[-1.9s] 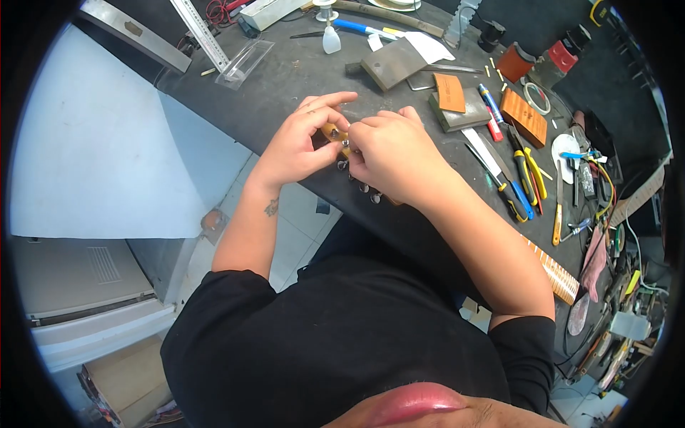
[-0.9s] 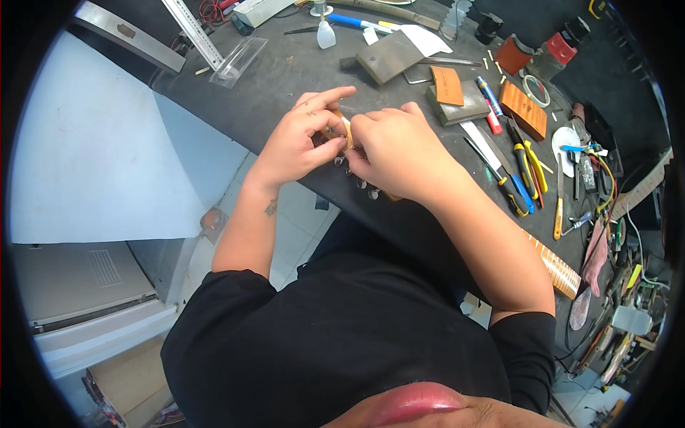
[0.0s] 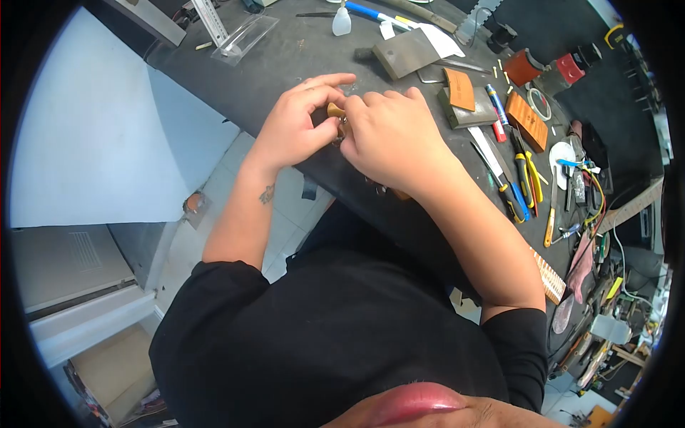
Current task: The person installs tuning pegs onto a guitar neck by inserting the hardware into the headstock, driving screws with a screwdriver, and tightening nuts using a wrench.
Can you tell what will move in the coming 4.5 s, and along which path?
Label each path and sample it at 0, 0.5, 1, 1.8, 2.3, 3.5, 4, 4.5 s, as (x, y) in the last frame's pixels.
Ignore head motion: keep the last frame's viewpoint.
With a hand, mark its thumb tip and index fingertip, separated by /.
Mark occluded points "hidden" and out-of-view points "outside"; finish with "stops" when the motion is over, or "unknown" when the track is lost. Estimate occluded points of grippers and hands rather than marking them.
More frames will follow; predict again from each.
maple guitar neck with tuners: (542, 269) (538, 264) (521, 241) (543, 266) (528, 250) (513, 235) (527, 251) (521, 243)
left hand: (333, 121)/(344, 115) (333, 121)/(348, 113) (345, 122)/(351, 112) (343, 126)/(349, 114) (350, 132)/(361, 124) (358, 145)/(367, 137) (371, 160)/(378, 150) (382, 174)/(386, 163)
right hand: (353, 128)/(365, 130) (352, 132)/(362, 128) (361, 139)/(363, 137) (370, 140)/(375, 131) (369, 143)/(374, 136) (380, 159)/(386, 147) (394, 172)/(401, 165) (414, 191)/(422, 182)

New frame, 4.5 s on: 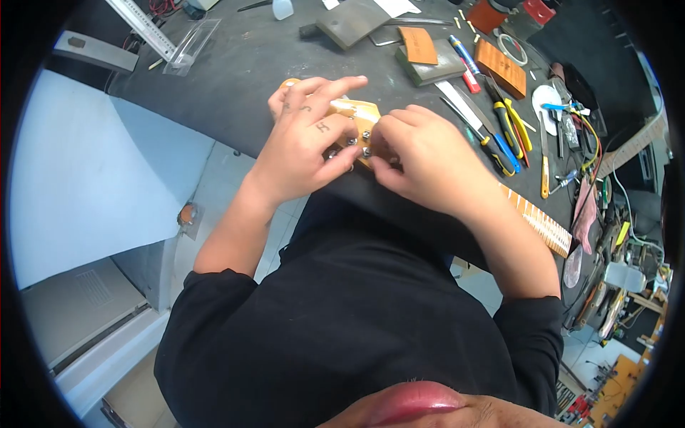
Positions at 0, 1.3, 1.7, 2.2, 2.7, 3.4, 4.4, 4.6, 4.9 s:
maple guitar neck with tuners: (512, 199) (482, 184) (483, 188) (485, 194) (487, 198) (491, 198) (495, 200) stops
left hand: (345, 149)/(345, 136) (343, 147)/(349, 133) (348, 148)/(350, 132) (345, 149)/(349, 133) (345, 145)/(338, 138) (347, 139)/(337, 138) (343, 136)/(349, 110) (339, 137)/(348, 110) (336, 137)/(345, 107)
right hand: (381, 160)/(388, 149) (368, 165)/(377, 148) (367, 162)/(379, 154) (362, 166)/(374, 152) (366, 166)/(377, 163) (367, 162)/(376, 162) (360, 168)/(373, 154) (361, 167)/(374, 155) (355, 161)/(368, 151)

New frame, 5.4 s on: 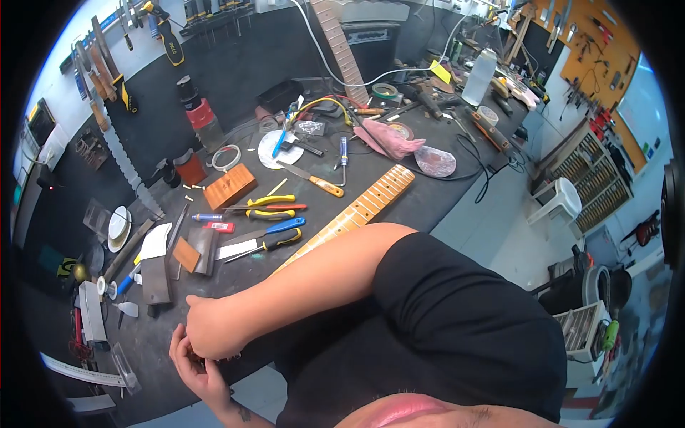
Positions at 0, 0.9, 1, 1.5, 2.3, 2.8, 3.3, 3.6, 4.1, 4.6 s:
maple guitar neck with tuners: (321, 236) (324, 237) (323, 238) (322, 237) (321, 238) (319, 241) (319, 242) (317, 243) (317, 241) (301, 266)
right hand: (229, 351)/(227, 343) (229, 350)/(227, 341) (228, 348)/(225, 339) (231, 350)/(228, 342) (232, 351)/(228, 342) (229, 351)/(227, 343) (232, 350)/(227, 344) (229, 351)/(226, 345) (239, 345)/(241, 339) (224, 275)/(231, 253)

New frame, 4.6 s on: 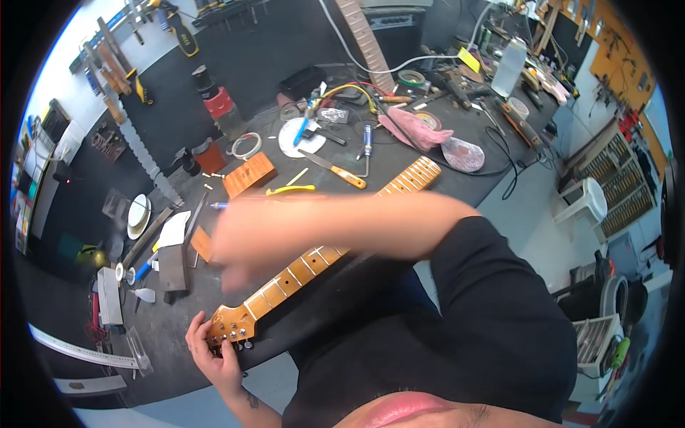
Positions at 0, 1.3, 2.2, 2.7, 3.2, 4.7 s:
maple guitar neck with tuners: (319, 259) (318, 259) (300, 266) stops
silver combination wrench: hidden outside (247, 357) (249, 354) (233, 353) (236, 354)
left hand: (225, 343)/(209, 324) (229, 341)/(217, 325) (248, 365)/(246, 356) (253, 364)/(247, 351) (232, 364)/(229, 350) (239, 361)/(237, 351)
right hand: (236, 268)/(245, 246) outside (262, 318)/(241, 315) (268, 321)/(244, 319) (269, 320)/(243, 319) (266, 312)/(245, 318)

